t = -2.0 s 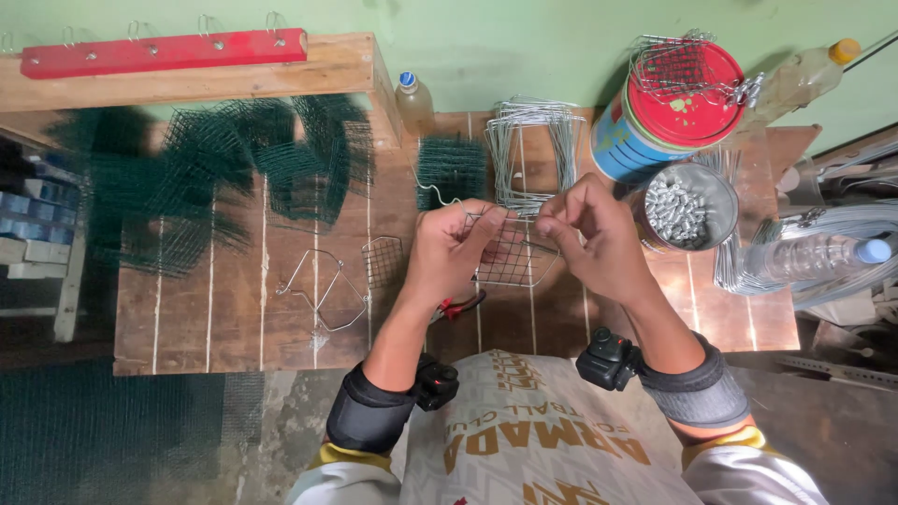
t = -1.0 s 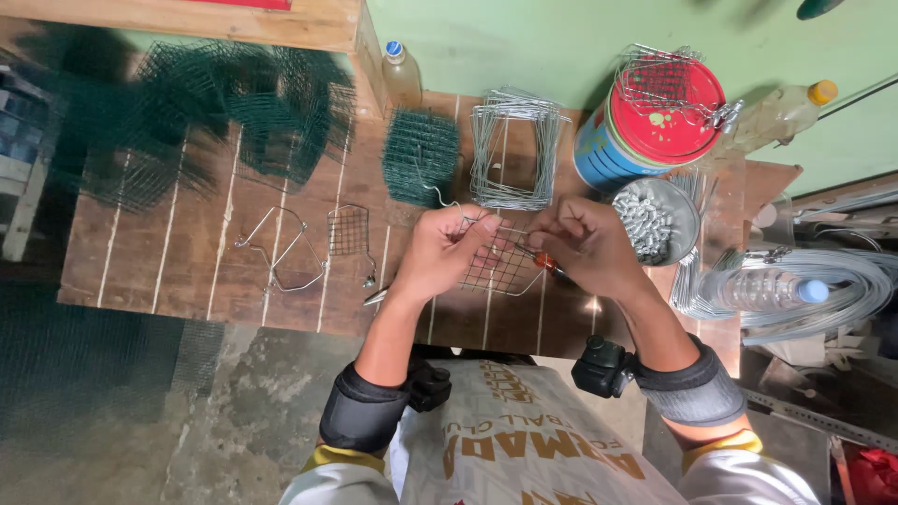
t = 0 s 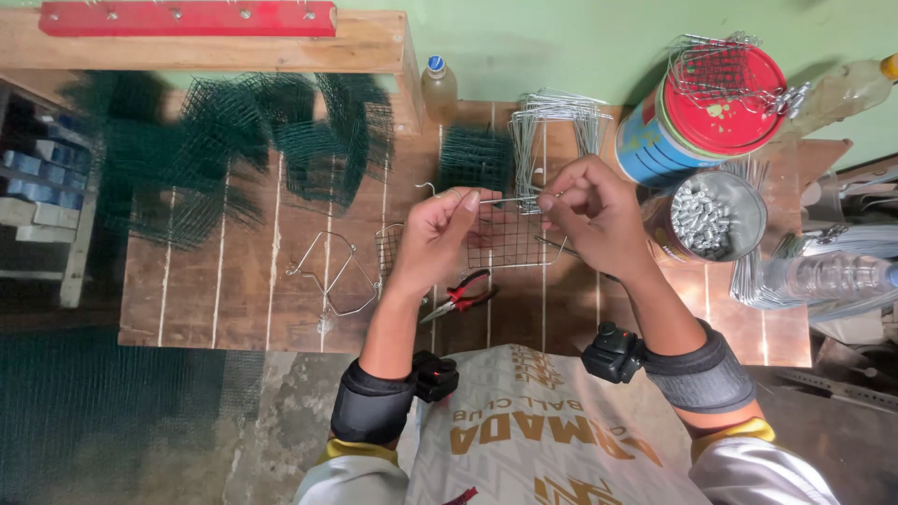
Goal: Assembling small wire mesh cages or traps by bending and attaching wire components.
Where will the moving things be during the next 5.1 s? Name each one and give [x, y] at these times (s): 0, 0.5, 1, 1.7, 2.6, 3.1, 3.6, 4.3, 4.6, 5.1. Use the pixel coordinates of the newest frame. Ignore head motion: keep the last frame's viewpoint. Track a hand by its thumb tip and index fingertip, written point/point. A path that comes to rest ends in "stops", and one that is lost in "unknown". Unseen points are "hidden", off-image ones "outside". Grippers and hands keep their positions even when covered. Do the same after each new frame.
bent wire frame with mesh panel: [507, 231] [522, 223] [518, 209] [355, 184] [241, 233] [238, 217] [243, 208] [264, 240] [321, 273] [364, 297]
red-handled needle-nose pliers: [456, 300] [456, 300] [456, 300] [432, 286] [410, 279] [392, 303] [407, 283] [415, 294] [430, 301] [454, 286]
left hand: [473, 198]/[496, 198] [493, 210]/[505, 187] [477, 257]/[494, 222] [371, 264]/[345, 205] [306, 305]/[231, 261] [313, 307]/[228, 261] [316, 298]/[224, 255] [329, 328]/[257, 278] [364, 372]/[294, 305] [391, 406]/[339, 319]
right hand: [545, 199]/[558, 192] [554, 191]/[569, 185] [551, 173]/[564, 167] [464, 309]/[439, 293] [429, 290]/[422, 272] [427, 315]/[421, 287] [436, 296]/[451, 282] [435, 306]/[460, 287] [435, 293]/[446, 277] [465, 265]/[462, 255]

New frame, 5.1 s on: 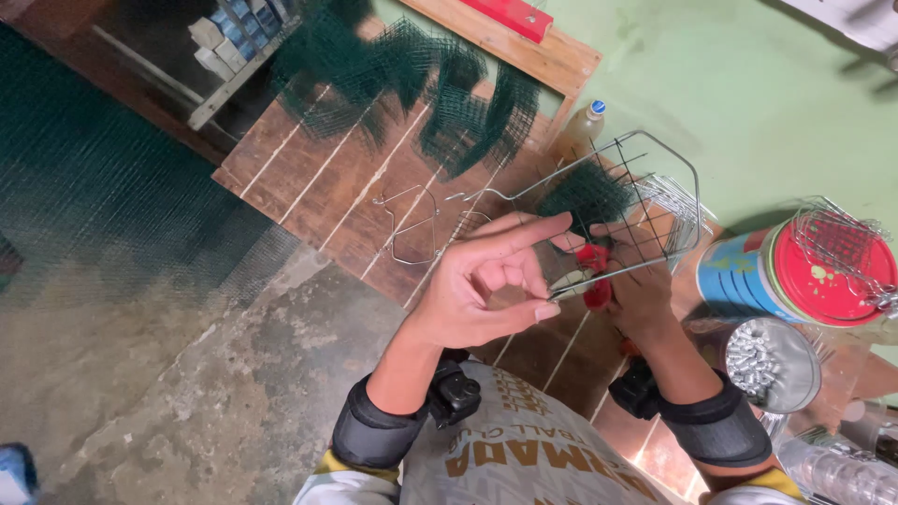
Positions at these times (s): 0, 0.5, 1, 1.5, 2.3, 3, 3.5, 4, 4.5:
bent wire frame with mesh panel: [595, 213] [585, 196] [588, 184] [581, 181] [607, 174] [624, 180] [625, 171] [610, 152] [608, 156]
red-handled needle-nose pliers: [591, 276] [590, 271] [597, 263] [595, 260] [620, 260] [626, 270] [625, 269] [626, 259] [616, 260]
left hand: [549, 311]/[562, 221] [546, 277]/[556, 218] [549, 267]/[553, 200] [544, 252]/[557, 200] [570, 254]/[581, 183] [574, 250]/[605, 189] [580, 244]/[602, 175] [578, 236]/[592, 158] [573, 237]/[591, 163]
right hand: [593, 273]/[600, 261] [583, 267]/[600, 268] [582, 266]/[607, 265] [596, 267]/[619, 269] [604, 277]/[640, 264] [622, 285]/[652, 278] [625, 288]/[645, 282] [633, 281]/[647, 271] [621, 285]/[641, 279]

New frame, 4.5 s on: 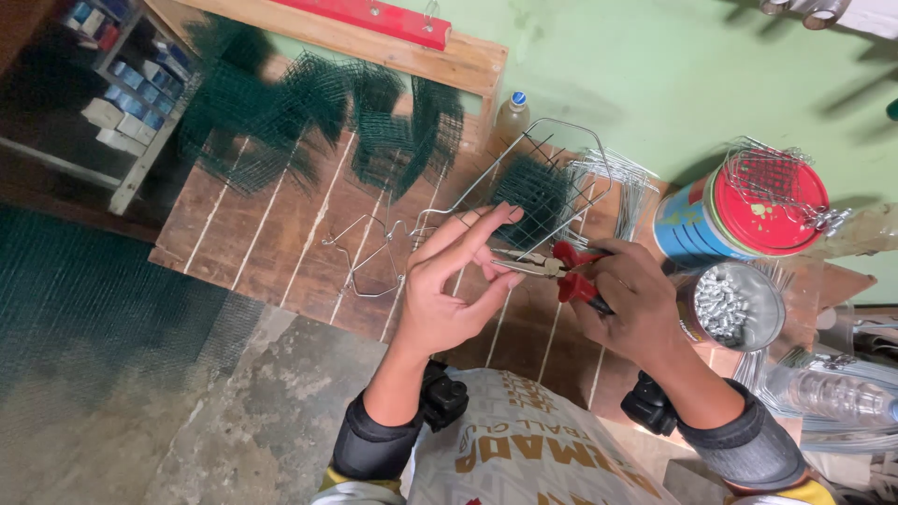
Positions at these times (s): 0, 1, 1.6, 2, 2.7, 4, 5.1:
bent wire frame with mesh panel: [523, 191] [511, 206] [511, 214] [505, 216] [453, 168] [456, 179] [479, 185]
red-handled needle-nose pliers: [567, 272] [627, 190] [617, 181] [616, 184] [563, 267] [557, 279] [562, 278]
left hand: [512, 278]/[506, 206] [486, 284]/[495, 212] [495, 292]/[499, 216] [493, 295]/[494, 218] [476, 262]/[440, 185] [473, 271]/[441, 205] [490, 277]/[465, 206]
right hand: [578, 295]/[595, 289] [588, 245]/[619, 265] [564, 232]/[574, 231] [561, 230]/[583, 244] [561, 301]/[587, 290] [566, 312]/[591, 301] [566, 314]/[586, 298]

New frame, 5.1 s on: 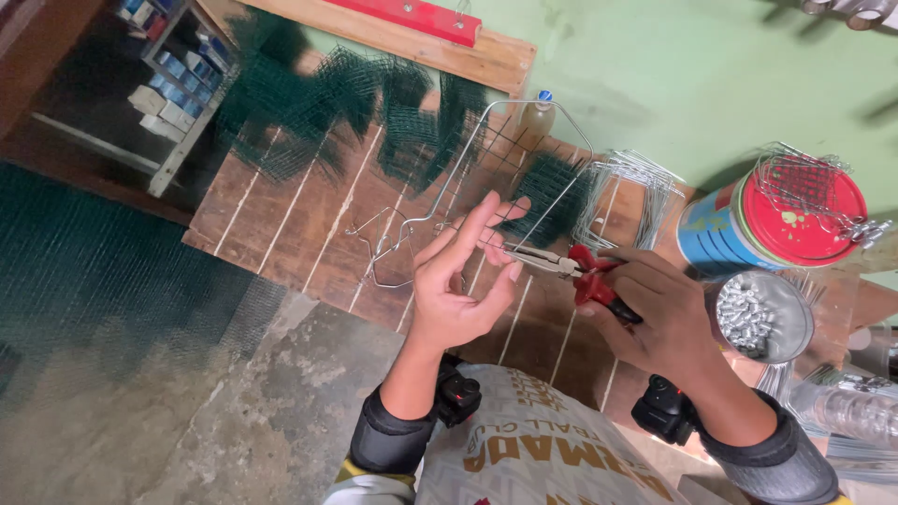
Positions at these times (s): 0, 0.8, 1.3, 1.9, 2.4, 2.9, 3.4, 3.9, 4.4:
bent wire frame with mesh panel: [507, 174] [501, 173] [515, 217] [457, 196] [435, 189] [449, 207] [449, 202] [457, 218] [495, 275]
red-handled needle-nose pliers: [585, 274] [588, 266] [627, 177] [582, 239] [554, 252] [545, 250] [562, 256] [560, 255] [578, 274]
left hand: [513, 266]/[492, 193] [500, 263]/[479, 187] [488, 291]/[503, 226] [486, 237]/[461, 187] [469, 225]/[436, 176] [468, 224]/[463, 203] [474, 243]/[442, 188] [482, 267]/[453, 202] [499, 324]/[506, 245]
right hand: [587, 310]/[609, 294] [593, 296]/[581, 277] [575, 233]/[606, 250] [574, 265]/[573, 265] [555, 270]/[569, 275] [559, 271]/[559, 294] [546, 270]/[566, 271] [551, 270]/[551, 252] [572, 259]/[576, 250]

